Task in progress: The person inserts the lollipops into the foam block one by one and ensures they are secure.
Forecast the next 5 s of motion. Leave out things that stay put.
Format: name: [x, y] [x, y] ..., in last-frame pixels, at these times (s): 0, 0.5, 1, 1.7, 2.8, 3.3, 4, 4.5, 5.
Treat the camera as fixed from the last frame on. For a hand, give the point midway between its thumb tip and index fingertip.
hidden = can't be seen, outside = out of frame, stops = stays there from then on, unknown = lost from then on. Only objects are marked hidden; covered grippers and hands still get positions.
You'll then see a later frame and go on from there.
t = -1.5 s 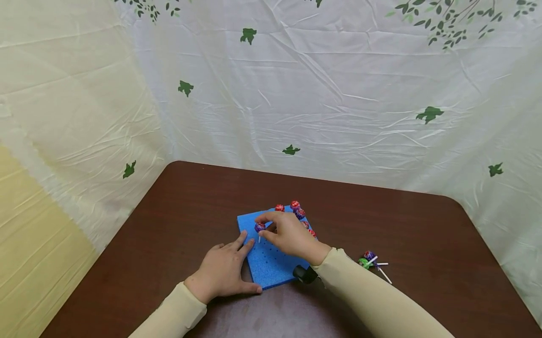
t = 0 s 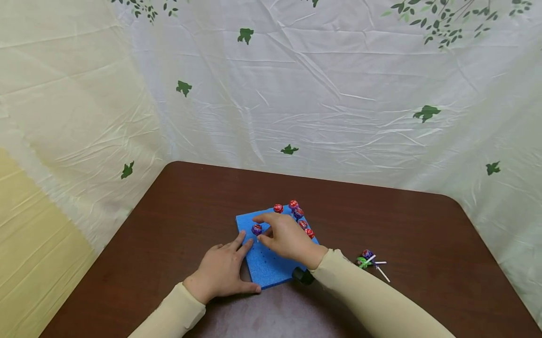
green lollipop: [356, 267] [356, 267] [356, 267] [356, 267] [356, 267] [355, 276] [352, 270] [352, 256] [348, 244]
right hand: [265, 228] [278, 221] [311, 213] [335, 227] [354, 263] [357, 268] [354, 266] [354, 253] [351, 244]

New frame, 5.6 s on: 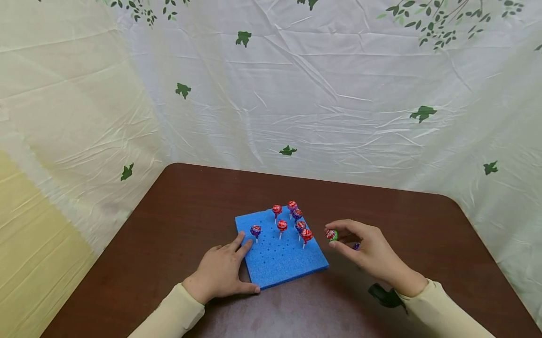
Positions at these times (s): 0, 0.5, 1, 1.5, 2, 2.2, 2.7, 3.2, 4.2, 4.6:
green lollipop: [332, 236] [306, 236] [279, 240] [271, 240] [267, 244] [266, 244] [265, 245] stops
right hand: [336, 236] [311, 237] [285, 238] [277, 239] [273, 244] [272, 244] [271, 245] [272, 248] [275, 247] [285, 245]

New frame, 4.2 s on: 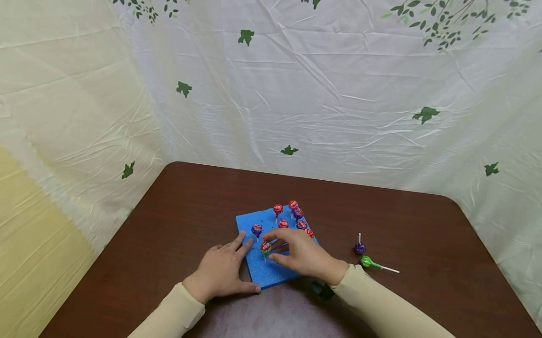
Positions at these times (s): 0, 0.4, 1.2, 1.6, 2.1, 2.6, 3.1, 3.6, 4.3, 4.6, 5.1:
green lollipop: [369, 263] [369, 263] [369, 263] [369, 263] [369, 263] [369, 263] [368, 263] [367, 262] [366, 263] [363, 260] [352, 258]
right hand: [275, 247] [285, 245] [330, 242] [351, 244] [367, 250] [371, 257] [370, 260] [369, 261] [366, 260] [363, 257] [352, 254]

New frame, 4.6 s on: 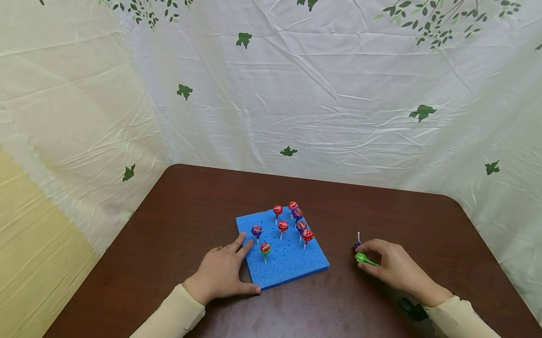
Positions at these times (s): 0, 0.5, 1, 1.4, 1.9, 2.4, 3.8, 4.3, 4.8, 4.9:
green lollipop: [362, 258] [350, 255] [337, 255] [320, 253] [296, 247] [285, 240] [277, 243] [276, 244] stops
right hand: [364, 256] [352, 253] [340, 254] [324, 253] [302, 247] [291, 239] [284, 243] [283, 243] [282, 247] [282, 247]

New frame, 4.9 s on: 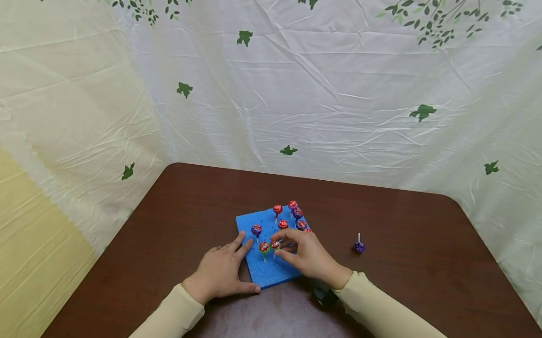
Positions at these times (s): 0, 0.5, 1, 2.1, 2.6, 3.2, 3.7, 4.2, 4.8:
right hand: [282, 246] [282, 246] [290, 245] [361, 236] [371, 238] [367, 242] stops

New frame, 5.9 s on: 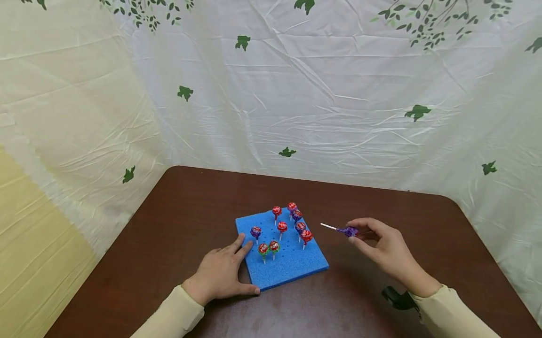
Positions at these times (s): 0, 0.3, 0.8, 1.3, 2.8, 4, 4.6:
purple lollipop: [348, 231] [344, 231] [324, 229] [303, 232] [281, 234] stops
right hand: [355, 232] [351, 231] [332, 229] [309, 232] [286, 233] [284, 235] [314, 225]

